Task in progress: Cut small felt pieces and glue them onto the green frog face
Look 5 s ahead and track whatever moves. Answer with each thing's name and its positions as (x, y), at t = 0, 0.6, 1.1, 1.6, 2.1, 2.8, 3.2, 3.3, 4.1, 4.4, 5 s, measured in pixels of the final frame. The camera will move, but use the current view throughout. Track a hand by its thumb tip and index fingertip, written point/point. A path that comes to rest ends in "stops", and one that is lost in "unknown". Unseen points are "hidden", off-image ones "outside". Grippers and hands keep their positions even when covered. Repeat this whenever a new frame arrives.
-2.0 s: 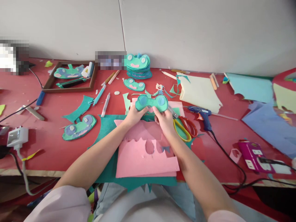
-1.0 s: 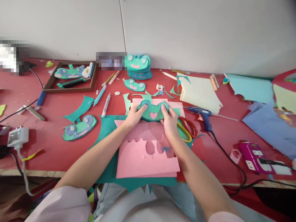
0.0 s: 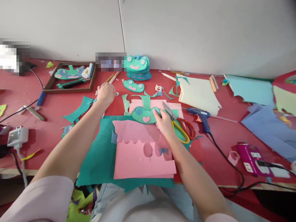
green felt frog face with pink heart: (146, 115) (146, 116) (151, 111) (147, 116) (149, 111) (152, 115) (151, 116) (151, 116) (151, 116) (155, 106) (147, 114)
small white felt circle: hidden (107, 91) (133, 106) (133, 105) (138, 109) (143, 115) (142, 115) (142, 115) (141, 115) (134, 107) (133, 108)
light blue pen: hidden (84, 93) (94, 93) stops
teal felt scrap: (79, 110) (67, 109) (64, 111) stops
left hand: (115, 93)/(115, 93) (107, 93)/(104, 91) (134, 106)/(131, 108) (132, 105)/(129, 106) (138, 109)/(134, 109) (143, 116)/(140, 115) (142, 118)/(140, 117) (142, 118)/(140, 117) (143, 117)/(141, 117) (134, 107)/(130, 108) (134, 106)/(129, 108)
right hand: (154, 110)/(157, 117) (154, 110)/(157, 117) (160, 106)/(160, 107) (155, 110)/(157, 115) (160, 108)/(161, 110) (161, 111)/(160, 107) (159, 113)/(157, 109) (159, 113)/(157, 108) (159, 114)/(158, 108) (163, 108)/(166, 102) (157, 114)/(157, 107)

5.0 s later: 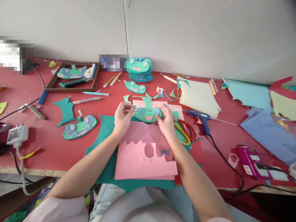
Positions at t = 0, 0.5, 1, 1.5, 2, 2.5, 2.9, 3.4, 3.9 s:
small white felt circle: (135, 109) (136, 109) (150, 110) (157, 113) (156, 113) (153, 117) (153, 116) stops
left hand: (136, 107)/(131, 108) (136, 108)/(133, 108) (150, 110)/(147, 110) (157, 114)/(153, 113) (154, 113)/(152, 112) (153, 117)/(150, 116) (154, 117)/(150, 116) (151, 112)/(149, 113) (151, 114)/(150, 116)
right hand: (158, 115)/(158, 108) (159, 116)/(158, 110) (158, 117)/(155, 117) (159, 117)/(156, 116) (159, 117)/(156, 117) (159, 117)/(156, 116) (156, 111)/(153, 114) stops

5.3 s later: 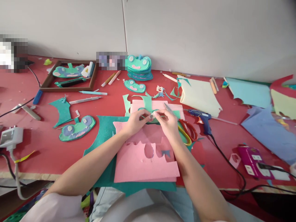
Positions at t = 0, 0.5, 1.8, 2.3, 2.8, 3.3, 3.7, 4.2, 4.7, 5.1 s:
right hand: (155, 113)/(155, 114) (157, 112)/(157, 114) (163, 108)/(160, 111) (160, 109)/(158, 112) (177, 104)/(183, 98) (178, 104)/(187, 100) (170, 107)/(174, 98) (156, 111)/(156, 111) (154, 113)/(154, 116) (153, 113)/(154, 116)

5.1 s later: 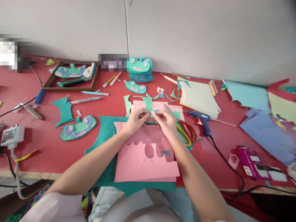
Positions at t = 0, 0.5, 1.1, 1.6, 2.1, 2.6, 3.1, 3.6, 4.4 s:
left hand: (150, 114)/(150, 117) (150, 114)/(150, 117) (151, 114)/(150, 116) (149, 112)/(149, 116) (151, 114)/(149, 116) (146, 109)/(147, 118) (150, 112)/(149, 115) stops
right hand: (154, 114)/(154, 117) (154, 114)/(154, 116) (154, 114)/(154, 116) (157, 113)/(157, 117) (154, 115)/(155, 119) (155, 117)/(154, 118) (157, 115)/(154, 111) (174, 110)/(171, 109) (187, 99)/(181, 100)

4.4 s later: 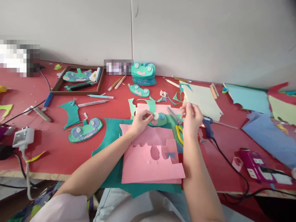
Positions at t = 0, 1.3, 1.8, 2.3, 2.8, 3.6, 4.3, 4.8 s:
scissors with yellow and red handles: (178, 123) (177, 120) (177, 120) (175, 119) (173, 122) (176, 114) (179, 111) (174, 111)
right hand: (191, 102)/(185, 103) (175, 112)/(175, 113) (173, 117)/(179, 119) (171, 114)/(173, 114) (182, 117)/(181, 117) (177, 122)/(181, 114) (167, 115)/(169, 113) (161, 116)/(165, 112)

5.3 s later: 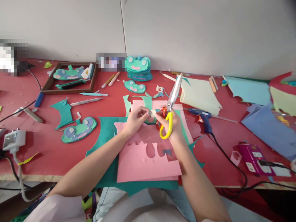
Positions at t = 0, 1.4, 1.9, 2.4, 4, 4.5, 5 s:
small white felt circle: (153, 113) (160, 109) (158, 110) stops
scissors with yellow and red handles: (169, 108) (179, 108) (176, 107) stops
left hand: (151, 112)/(149, 114) (142, 113)/(143, 113) (140, 112)/(141, 113) (142, 112)/(140, 110) (142, 113)/(144, 109) (142, 113)/(141, 110) (142, 113)/(141, 111)
right hand: (155, 114)/(161, 108) (164, 110)/(170, 106) (161, 112)/(168, 107) stops

